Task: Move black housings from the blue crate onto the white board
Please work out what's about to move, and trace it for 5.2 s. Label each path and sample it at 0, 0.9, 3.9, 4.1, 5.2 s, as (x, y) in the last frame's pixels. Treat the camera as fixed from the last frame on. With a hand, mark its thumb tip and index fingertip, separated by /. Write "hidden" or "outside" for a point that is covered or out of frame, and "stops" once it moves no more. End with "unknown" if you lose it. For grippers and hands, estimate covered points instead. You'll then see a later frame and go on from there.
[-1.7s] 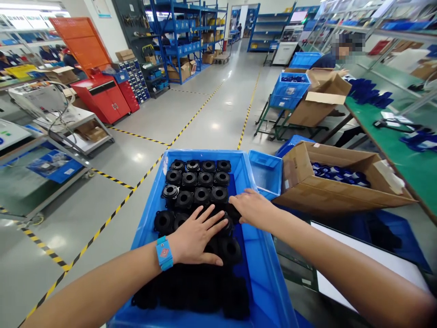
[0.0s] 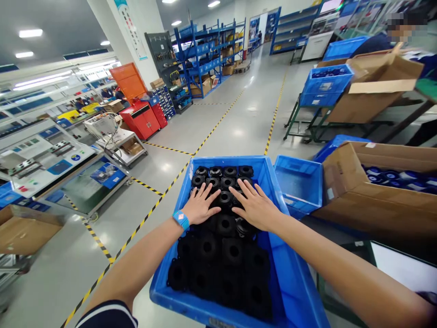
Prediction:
left hand: (222, 208)/(220, 189) (216, 188)/(213, 175) (210, 238)/(210, 207) (229, 245)/(232, 210) (245, 193)/(242, 175)
right hand: (235, 207)/(231, 188) (236, 169)/(245, 161) (271, 307)/(259, 299) (268, 303)/(256, 299) (285, 292)/(278, 287)

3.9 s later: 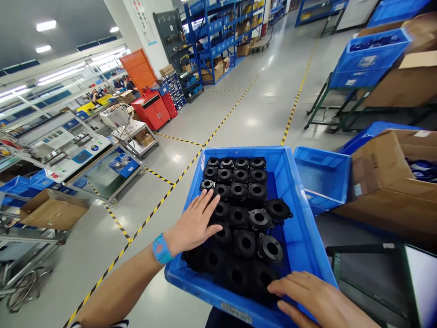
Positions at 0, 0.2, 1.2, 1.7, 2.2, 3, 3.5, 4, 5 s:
left hand: (222, 229)/(221, 199) (241, 237)/(245, 203) (259, 186)/(256, 166) (271, 202)/(284, 185) outside outside outside outside outside
right hand: (285, 302)/(272, 293) (282, 297)/(269, 292) (303, 289)/(295, 284) outside/(352, 318) outside outside outside outside outside

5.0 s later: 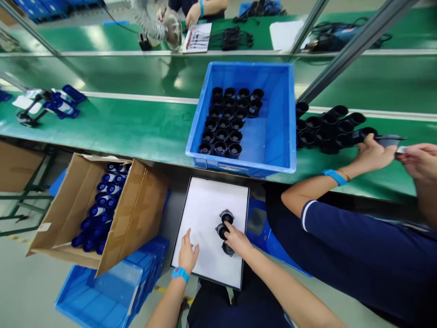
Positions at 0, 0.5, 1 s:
black round housing: (223, 231) (225, 216) (256, 128)
black round housing: (227, 218) (231, 193) (259, 113)
black round housing: (228, 248) (230, 244) (261, 140)
left hand: (196, 245)/(190, 229) (184, 225)/(172, 215) (218, 222)/(206, 219)
right hand: (229, 240)/(225, 238) (235, 233)/(234, 230) (257, 134)/(261, 131)

